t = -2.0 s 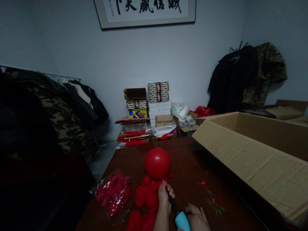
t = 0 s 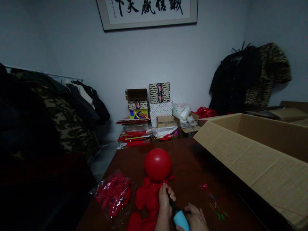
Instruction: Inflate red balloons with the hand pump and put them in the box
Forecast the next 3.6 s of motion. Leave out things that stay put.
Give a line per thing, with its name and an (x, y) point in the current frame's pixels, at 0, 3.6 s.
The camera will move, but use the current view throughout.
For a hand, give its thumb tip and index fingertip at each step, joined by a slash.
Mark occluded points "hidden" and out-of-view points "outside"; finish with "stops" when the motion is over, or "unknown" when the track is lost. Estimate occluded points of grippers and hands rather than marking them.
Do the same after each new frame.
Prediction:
blue and black hand pump: (179, 218) (183, 225)
right hand: (181, 227)/(182, 218) outside/(187, 228)

